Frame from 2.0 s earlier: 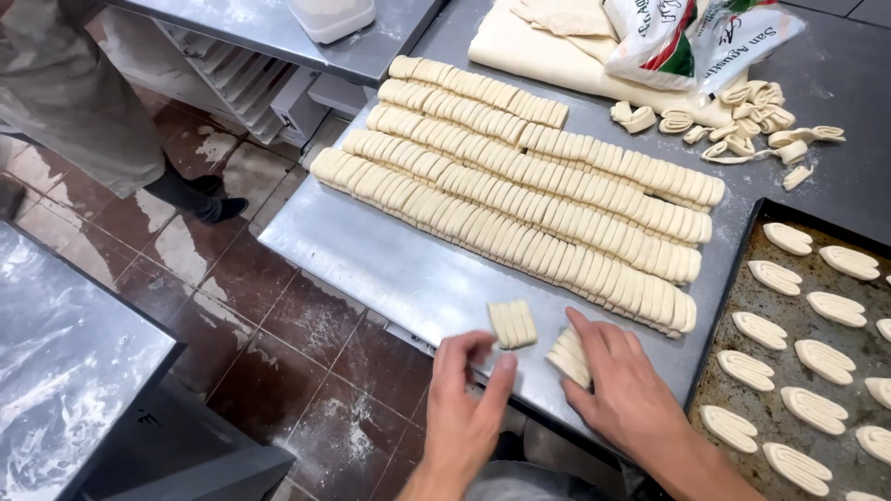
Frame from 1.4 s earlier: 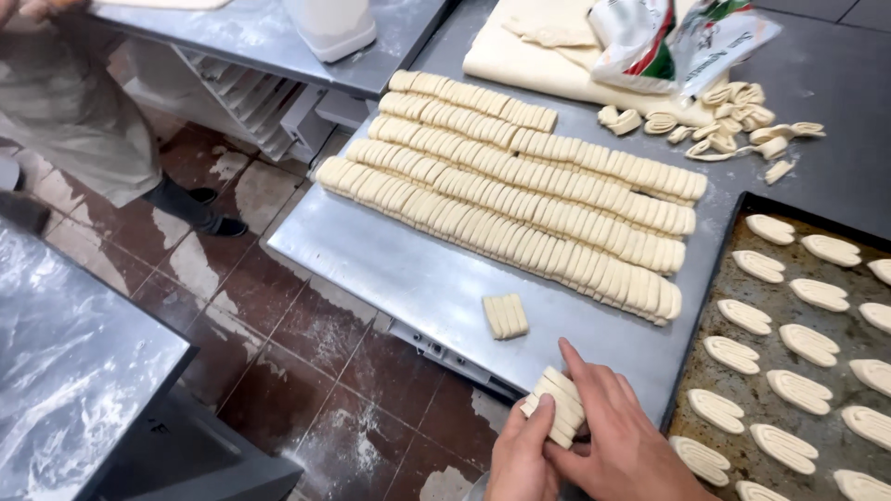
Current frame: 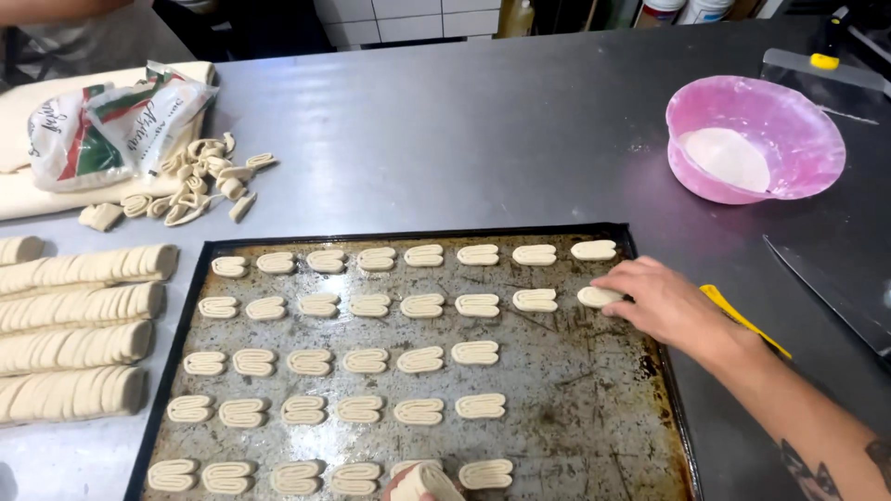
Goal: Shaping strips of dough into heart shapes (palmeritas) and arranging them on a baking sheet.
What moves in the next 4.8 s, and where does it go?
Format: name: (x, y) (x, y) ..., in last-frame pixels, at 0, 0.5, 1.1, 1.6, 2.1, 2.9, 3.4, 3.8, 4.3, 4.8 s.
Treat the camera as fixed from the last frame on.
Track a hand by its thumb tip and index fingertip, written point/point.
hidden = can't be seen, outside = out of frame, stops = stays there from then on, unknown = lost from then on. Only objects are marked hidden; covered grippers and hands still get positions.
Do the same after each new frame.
stack of sliced dough: hidden hidden (449, 454) (493, 420) (451, 434) (492, 424) (506, 430) (500, 451) hidden hidden
raw palmerita: hidden hidden hidden hidden hidden hidden hidden (533, 431) (547, 397) (547, 397)
raw palmerita: hidden hidden hidden hidden hidden hidden hidden hidden (497, 446) (620, 402)
right hand: (609, 308)/(596, 285) (600, 308)/(596, 268) (517, 352)/(508, 329) (519, 459)/(515, 414) (551, 361)/(536, 332) (600, 365)/(597, 332) (515, 474)/(518, 423) (539, 458)/(534, 411) (518, 482)/(519, 423) (635, 423)/(620, 386)

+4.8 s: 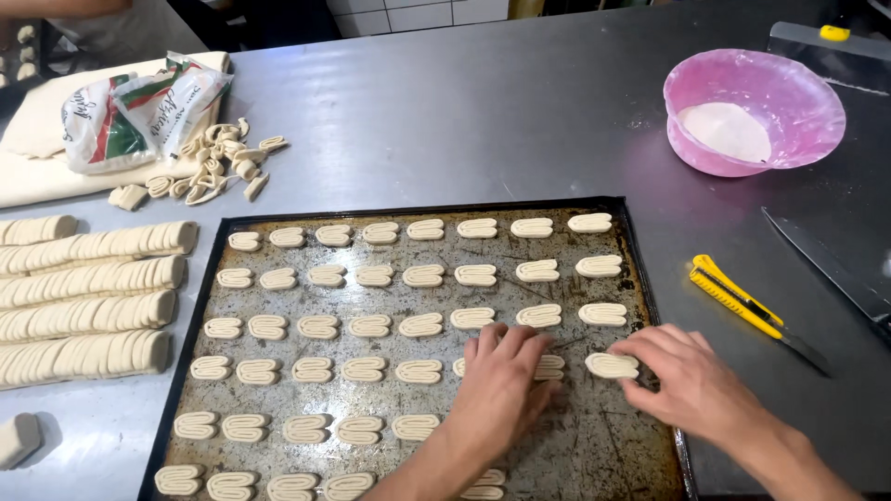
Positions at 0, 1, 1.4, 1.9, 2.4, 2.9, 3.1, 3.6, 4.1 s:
stack of sliced dough: (18, 440) (18, 440) (23, 421) outside (313, 444) (472, 441) (493, 460) (533, 441) (542, 462)
raw palmerita: hidden hidden hidden hidden hidden hidden hidden (600, 431) (612, 417)
left hand: (549, 382)/(549, 337) outside outside (97, 492)/(130, 468) (301, 464)/(312, 424) (462, 448)/(472, 410) (493, 474)/(497, 425) (534, 452)/(531, 414) (542, 489)/(534, 438)
right hand: (626, 386)/(612, 351) (341, 401)/(331, 375) outside outside (290, 483)/(315, 438) (551, 443)/(542, 408) (548, 453)/(537, 403) (610, 466)/(598, 415) outside/(558, 441)

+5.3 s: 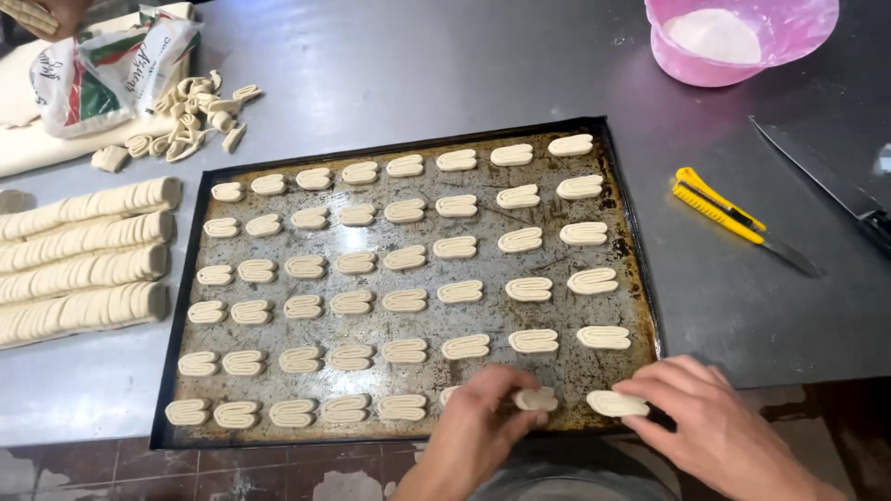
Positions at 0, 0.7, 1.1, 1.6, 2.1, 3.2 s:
raw palmerita: (617, 404) (619, 403) (617, 398) (595, 402) (605, 397) (584, 396)
left hand: (540, 418)/(535, 387) (372, 374)/(362, 360) (294, 390)/(280, 386) (394, 426)/(402, 394) (541, 421)/(543, 385) (260, 392)/(262, 367)
right hand: (633, 423)/(622, 390) (698, 418)/(692, 380) (611, 415)/(602, 388) (487, 426)/(478, 388) (620, 420)/(611, 385) (464, 445)/(458, 402)

